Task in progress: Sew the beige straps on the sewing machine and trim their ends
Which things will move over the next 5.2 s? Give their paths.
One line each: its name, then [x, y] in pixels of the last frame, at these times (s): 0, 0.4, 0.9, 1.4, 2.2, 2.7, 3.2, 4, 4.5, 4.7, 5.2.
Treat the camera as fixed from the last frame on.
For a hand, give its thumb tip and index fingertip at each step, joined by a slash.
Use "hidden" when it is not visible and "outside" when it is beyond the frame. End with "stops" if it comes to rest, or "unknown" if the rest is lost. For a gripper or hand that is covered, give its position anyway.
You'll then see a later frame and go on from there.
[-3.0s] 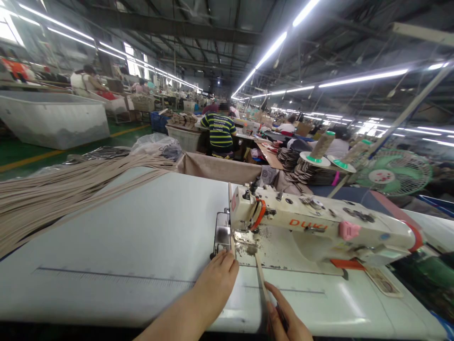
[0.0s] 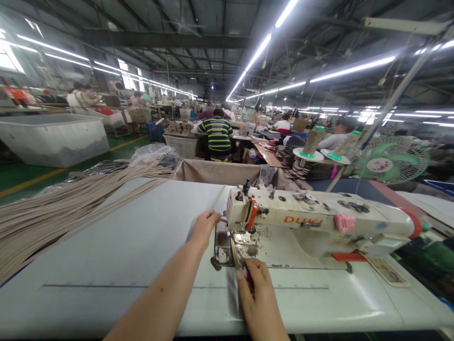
beige strap: [215, 202] [199, 206] [182, 217] [174, 225] hidden hidden hidden hidden hidden hidden hidden
beige strap: [236, 260] [233, 257] [229, 248] [229, 248] [232, 247] [232, 249] [233, 250] [236, 278] [233, 276] [231, 273] [229, 260]
small dark thread snips: [245, 271] [216, 267] [206, 263] [216, 267] hidden hidden hidden [248, 277] [259, 280] [261, 280] [262, 282]
left hand: [219, 212]/[219, 218] [204, 233]/[201, 236] [184, 260]/[183, 258] [167, 270]/[167, 272] unknown
right hand: [242, 271]/[240, 260] [219, 269]/[212, 279] [206, 252]/[200, 266] [205, 271]/[217, 278] [239, 277]/[236, 255] unknown

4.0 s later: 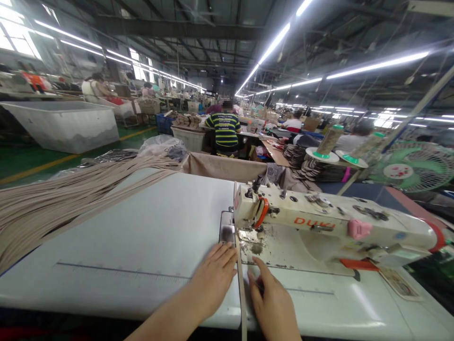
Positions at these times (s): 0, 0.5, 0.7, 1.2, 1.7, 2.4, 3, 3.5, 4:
beige strap: [240, 275] [238, 272] [236, 270] [235, 256] [234, 240] [235, 222] [232, 208] [229, 198] [217, 201]
small dark thread snips: [252, 275] [263, 278] [265, 279] [266, 281] [265, 280] stops
left hand: [235, 267]/[242, 251] [242, 277]/[241, 245] [243, 278]/[240, 245] [245, 279]/[240, 245] [244, 277]/[240, 247] [240, 260]/[239, 238] [234, 226]/[240, 224] [234, 229]/[239, 226] [229, 235]/[230, 238]
right hand: [254, 273]/[253, 258] [262, 275]/[260, 264] [261, 275]/[260, 264] [260, 275]/[260, 264] [260, 274]/[260, 265] [262, 276]/[259, 265] [266, 279]/[260, 266] [267, 282]/[261, 267] [267, 283]/[261, 268]

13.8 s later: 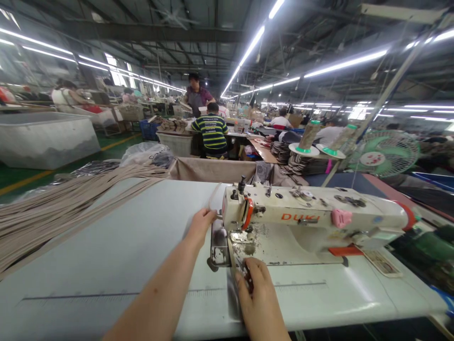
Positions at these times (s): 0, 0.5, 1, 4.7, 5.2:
beige strap: [212, 196] [187, 205] [173, 218] hidden hidden
beige strap: [233, 259] [230, 252] [228, 246] hidden hidden
small dark thread snips: [247, 276] [211, 266] [199, 262] hidden hidden
left hand: [217, 209]/[215, 215] [195, 235]/[192, 236] [176, 265]/[176, 264] unknown
right hand: [242, 272]/[240, 259] [214, 260]/[207, 271] [199, 252]/[195, 267] unknown

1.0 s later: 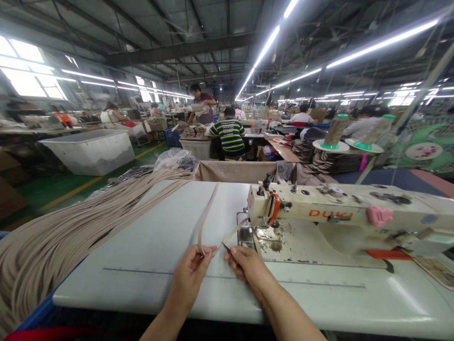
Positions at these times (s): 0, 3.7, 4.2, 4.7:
small dark thread snips: [230, 253] hidden hidden [286, 281]

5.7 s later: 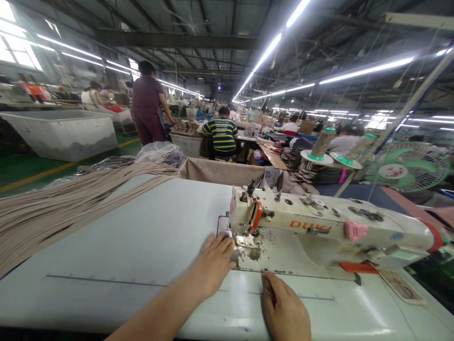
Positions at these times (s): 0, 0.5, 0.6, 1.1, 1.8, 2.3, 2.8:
beige strap: [233, 234] [228, 217] [227, 214] [222, 199] [211, 205] [210, 212] [211, 222]
left hand: [234, 261]/[237, 243] [228, 232]/[236, 228] [231, 229]/[238, 227] [236, 227]/[243, 219] [226, 242]/[227, 243] [228, 255]/[232, 252] [231, 280]/[238, 259]

